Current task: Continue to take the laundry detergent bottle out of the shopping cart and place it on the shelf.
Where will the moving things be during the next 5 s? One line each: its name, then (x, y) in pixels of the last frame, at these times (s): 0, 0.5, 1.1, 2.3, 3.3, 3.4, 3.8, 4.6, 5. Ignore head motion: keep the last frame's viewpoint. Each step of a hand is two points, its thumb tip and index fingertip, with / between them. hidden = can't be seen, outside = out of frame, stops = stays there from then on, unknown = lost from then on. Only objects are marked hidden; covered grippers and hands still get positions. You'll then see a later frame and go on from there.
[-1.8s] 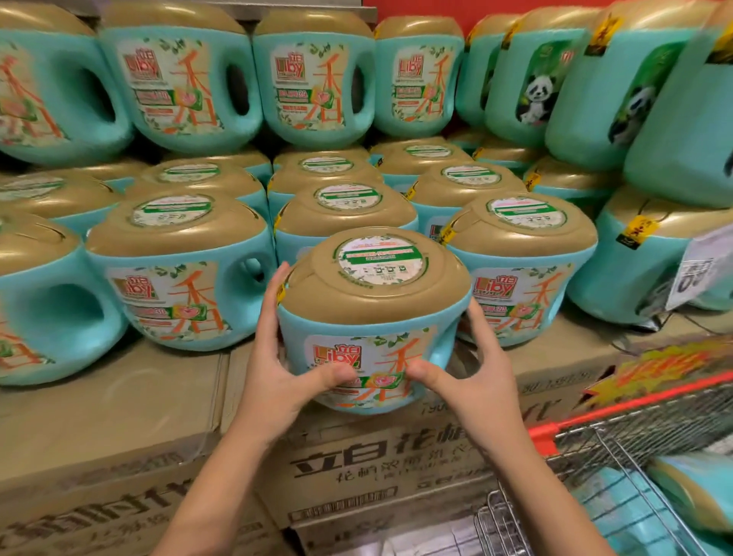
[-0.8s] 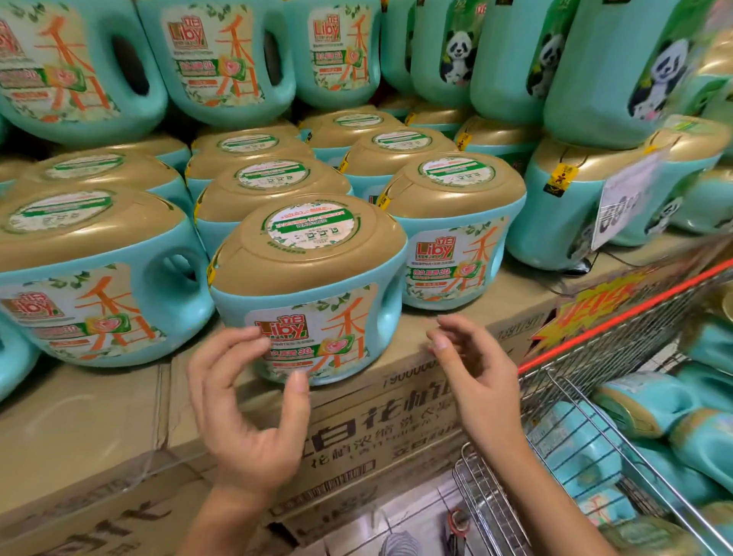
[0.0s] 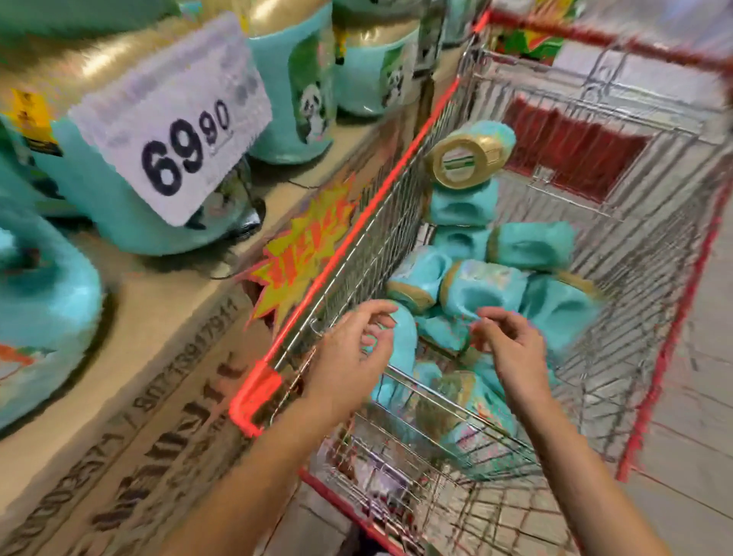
teal detergent bottle with gold lid: (483, 290) (483, 290) (483, 290) (441, 302) (453, 301) (437, 303) (352, 351) outside hidden
left hand: (387, 334)/(402, 311) (436, 294)/(428, 285) (468, 306)/(450, 281) (432, 283)/(412, 244) (420, 284)/(401, 248) (389, 261)/(381, 241) (291, 359)/(301, 300) unknown
right hand: (479, 325)/(474, 317) (481, 319)/(501, 306) (478, 312)/(512, 302) (466, 311)/(489, 279) (478, 295)/(492, 272) (472, 303)/(483, 282) (407, 329)/(424, 274) unknown

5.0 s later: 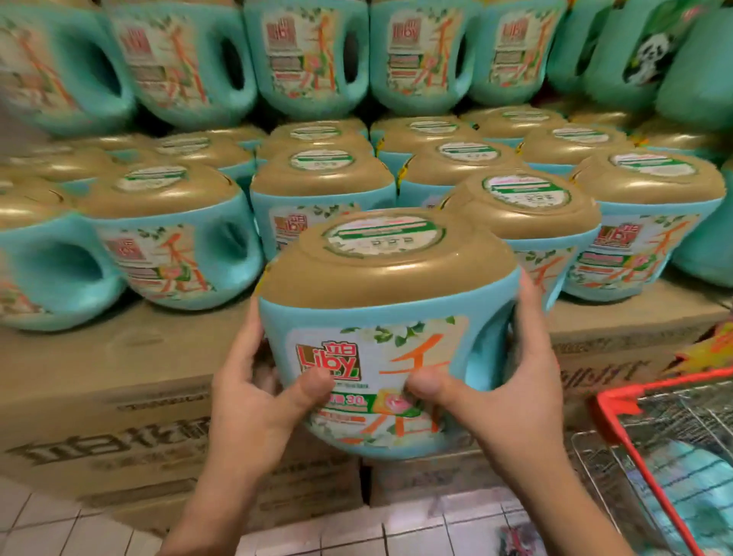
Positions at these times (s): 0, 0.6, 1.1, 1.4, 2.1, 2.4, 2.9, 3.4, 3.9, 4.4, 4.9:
teal detergent bottle with gold lid: (387, 332) (325, 274) (340, 268) (352, 272) stops
left hand: (331, 392)/(288, 295) (273, 308)/(222, 235) (302, 308)/(246, 245) (302, 303)/(250, 264) (492, 477)/(507, 472) (644, 511)/(660, 507) outside outside outside outside outside
right hand: (407, 394)/(482, 254) (323, 311)/(414, 240) (348, 300)/(429, 254) (377, 299)/(430, 260) outside/(657, 555) outside outside outside outside outside outside

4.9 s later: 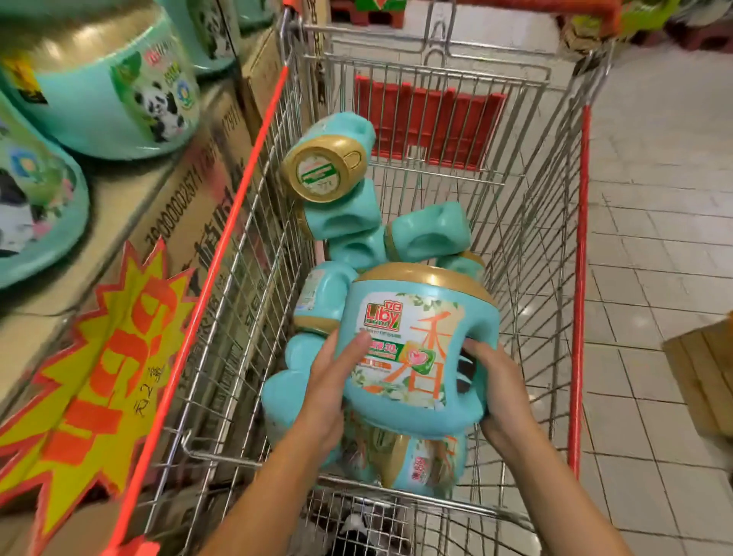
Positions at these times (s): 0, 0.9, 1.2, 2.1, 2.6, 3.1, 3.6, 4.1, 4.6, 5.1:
teal detergent bottle with gold lid: (418, 347) outside hidden hidden hidden hidden hidden hidden hidden hidden
right hand: (458, 343)/(451, 340) outside unknown

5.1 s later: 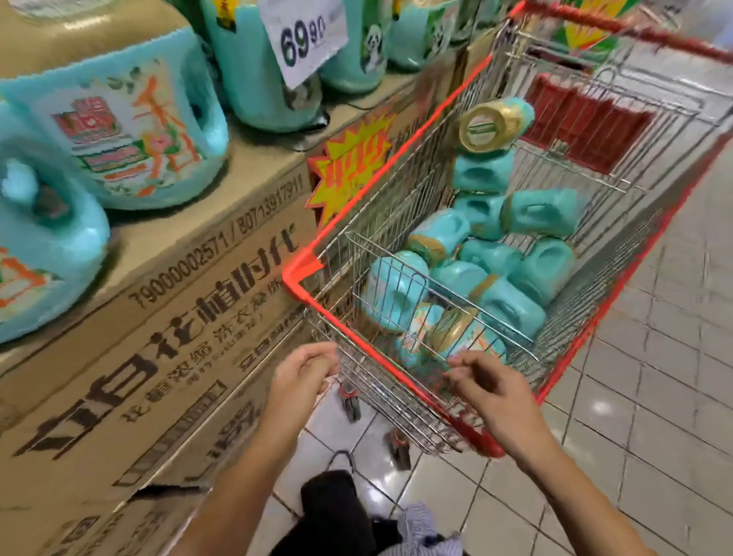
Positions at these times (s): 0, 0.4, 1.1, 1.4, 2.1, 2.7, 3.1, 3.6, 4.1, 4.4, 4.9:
teal detergent bottle with gold lid: (506, 307) (506, 307) (507, 299) (505, 288) (494, 251) (496, 245) (454, 304) outside hidden hidden hidden
left hand: (331, 358)/(340, 350) (424, 217)/(430, 213) (480, 289)/(479, 293) (481, 274)/(480, 279) (478, 215)/(483, 229) (472, 216)/(460, 213) (404, 294)/(383, 277) outside unknown
right hand: (450, 376)/(445, 369) (519, 261)/(519, 254) (495, 304)/(508, 305) (497, 280)/(511, 287) (534, 248)/(524, 255) (535, 246)/(520, 252) (500, 294)/(477, 286) outside/(183, 529) unknown

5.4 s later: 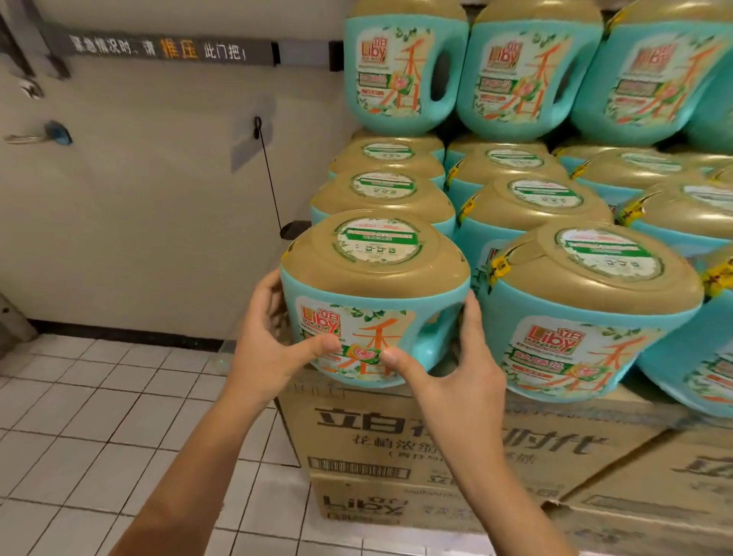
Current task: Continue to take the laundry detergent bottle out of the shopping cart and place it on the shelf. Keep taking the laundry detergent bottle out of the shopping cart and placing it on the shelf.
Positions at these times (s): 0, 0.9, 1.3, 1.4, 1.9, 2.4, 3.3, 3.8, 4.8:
teal detergent bottle with gold lid: (584, 312) (573, 313) (563, 314) stops
left hand: (340, 350)/(299, 269) (339, 345)/(297, 270) (341, 342)/(296, 285) (337, 343)/(290, 305) outside outside outside outside outside
right hand: (382, 352)/(464, 282) (518, 346)/(632, 331) (526, 359)/(626, 337) (548, 380)/(621, 358) outside unknown

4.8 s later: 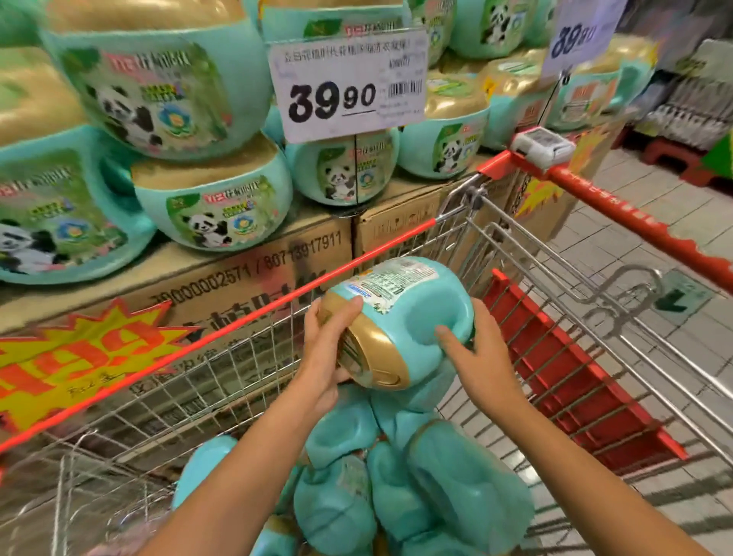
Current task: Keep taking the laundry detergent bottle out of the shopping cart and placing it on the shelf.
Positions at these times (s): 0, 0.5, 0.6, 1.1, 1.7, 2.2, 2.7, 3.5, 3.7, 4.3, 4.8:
teal detergent bottle with gold lid: (396, 321) (315, 401) (297, 418) (163, 526) hidden hidden hidden hidden hidden hidden hidden
left hand: (366, 303)/(338, 292) (223, 368)/(264, 352) (194, 371)/(244, 353) outside/(80, 400) unknown
right hand: (437, 329)/(442, 307) (321, 473)/(345, 395) (299, 490)/(326, 425) (293, 412)/(289, 486) unknown

